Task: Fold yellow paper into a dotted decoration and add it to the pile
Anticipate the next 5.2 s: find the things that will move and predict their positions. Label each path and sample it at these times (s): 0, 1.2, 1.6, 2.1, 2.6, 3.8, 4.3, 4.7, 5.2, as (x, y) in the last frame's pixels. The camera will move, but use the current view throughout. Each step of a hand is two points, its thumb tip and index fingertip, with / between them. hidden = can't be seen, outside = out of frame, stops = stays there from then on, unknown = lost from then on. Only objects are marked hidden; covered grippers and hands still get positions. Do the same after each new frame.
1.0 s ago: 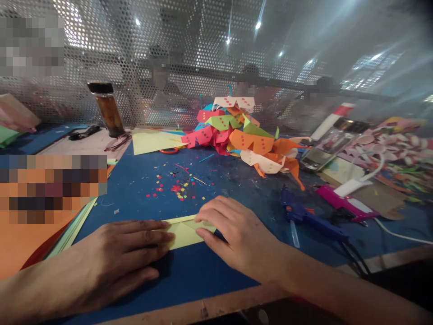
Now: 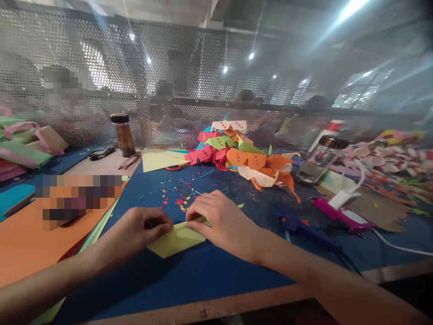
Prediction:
folded yellow paper: (175, 238) (174, 214) (168, 205) (171, 207) (172, 207) (172, 207) (173, 207) (171, 205) (165, 200)
red and yellow scissors: (174, 168) (174, 168) (174, 168) (174, 168) (174, 168) (174, 168) (174, 168) (174, 168) (191, 171)
left hand: (174, 225)/(171, 234) (173, 216)/(170, 219) (165, 205)/(163, 210) (166, 208)/(165, 213) (167, 210)/(166, 216) (166, 209)/(166, 214) (167, 209)/(165, 215) (166, 207)/(165, 213) (162, 201)/(159, 208)
right hand: (186, 224)/(189, 222) (184, 210)/(189, 219) (194, 188)/(190, 207) (178, 167)/(177, 169) (168, 165)/(169, 159) (170, 159)/(171, 153) unknown

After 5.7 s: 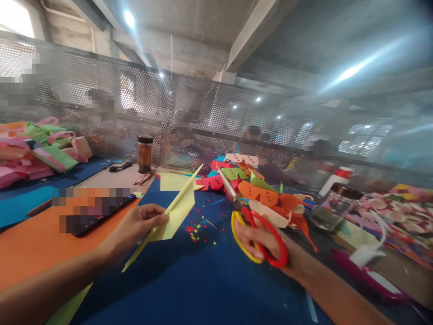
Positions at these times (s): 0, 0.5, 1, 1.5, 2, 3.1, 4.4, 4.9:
folded yellow paper: (175, 214) (171, 205) (173, 207) (176, 217) (177, 219) stops
red and yellow scissors: (241, 211) (224, 245) (220, 247) (217, 251) stops
left hand: (172, 217)/(169, 220) (169, 209)/(164, 209) (170, 212)/(166, 211) (175, 219)/(171, 220) (176, 224)/(171, 222) stops
right hand: (234, 229)/(242, 239) (219, 264)/(228, 266) (218, 266)/(231, 268) (217, 273)/(231, 275) (215, 273)/(230, 275) (215, 271)/(232, 275) stops

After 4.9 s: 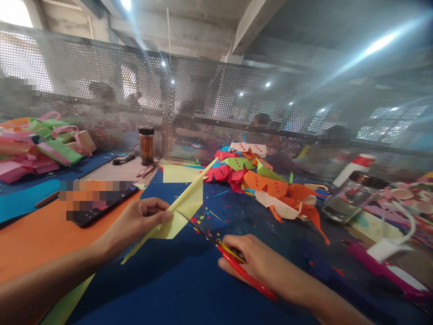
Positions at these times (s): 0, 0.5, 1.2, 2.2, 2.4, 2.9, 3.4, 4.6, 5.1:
folded yellow paper: (179, 212) (179, 213) (178, 207) (188, 230) (186, 229) (184, 234) (192, 260) (188, 269) (189, 269)
red and yellow scissors: (221, 246) (221, 246) (230, 245) (188, 175) (183, 174) (184, 178) stops
left hand: (178, 214)/(172, 216) (178, 214)/(172, 216) (174, 210)/(169, 212) (183, 231)/(178, 237) (183, 228)/(178, 235) (182, 233)/(177, 237) (194, 252)/(186, 251) (189, 253)/(183, 257) (185, 255)/(183, 260)
right hand: (220, 262)/(237, 267) (220, 264)/(238, 266) (235, 262)/(240, 268) (188, 180)/(193, 180) (185, 178)/(187, 174) (232, 175)/(228, 173) (207, 295)/(205, 281) (202, 287)/(204, 274) (211, 274)/(213, 284)

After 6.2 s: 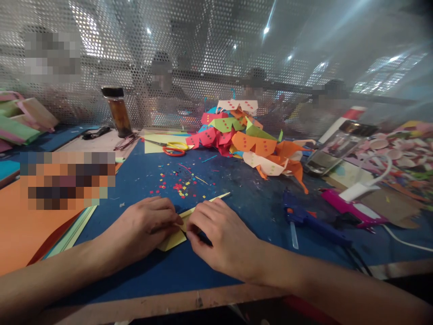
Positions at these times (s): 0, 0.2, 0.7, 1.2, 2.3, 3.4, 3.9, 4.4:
left hand: (175, 220)/(179, 230) (174, 222)/(179, 231) (179, 222)/(178, 228) (177, 220)/(179, 228) (174, 219)/(177, 226) (176, 218)/(179, 219) stops
right hand: (192, 230)/(191, 233) (191, 231)/(192, 234) (188, 229)/(192, 233) (192, 226)/(193, 232) (194, 228)/(195, 231) (194, 230)/(187, 232) (199, 234)/(191, 238) (198, 231)/(182, 229)

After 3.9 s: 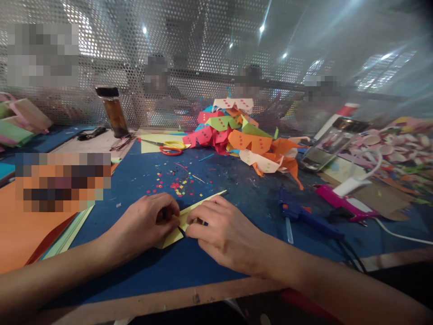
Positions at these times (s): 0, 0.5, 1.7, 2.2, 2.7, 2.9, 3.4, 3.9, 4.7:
right hand: (196, 232)/(188, 235) (195, 229)/(179, 227) (197, 228)/(187, 234) (199, 226)/(188, 230) (198, 229)/(182, 229) (197, 228)/(180, 227) (199, 229)/(188, 236) (201, 231)/(191, 239) (195, 211)/(195, 212)

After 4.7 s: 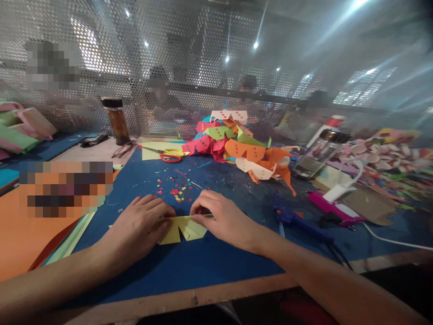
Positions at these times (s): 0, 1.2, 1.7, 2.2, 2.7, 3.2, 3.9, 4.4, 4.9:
folded yellow paper: (183, 227) (194, 230) (192, 234) stops
left hand: (168, 217)/(173, 221) (173, 227)/(181, 224) (177, 228)/(182, 231) (176, 224)/(178, 229) (175, 221)/(175, 228) (176, 219)/(174, 228) (174, 218)/(173, 228) (175, 222)/(180, 227) (173, 230)/(178, 236)
right hand: (193, 216)/(194, 217) (189, 217)/(194, 214) (192, 223)/(195, 221) (190, 218)/(189, 215) (187, 219)/(186, 222) (183, 222)/(185, 223) (185, 223)/(187, 222) stops

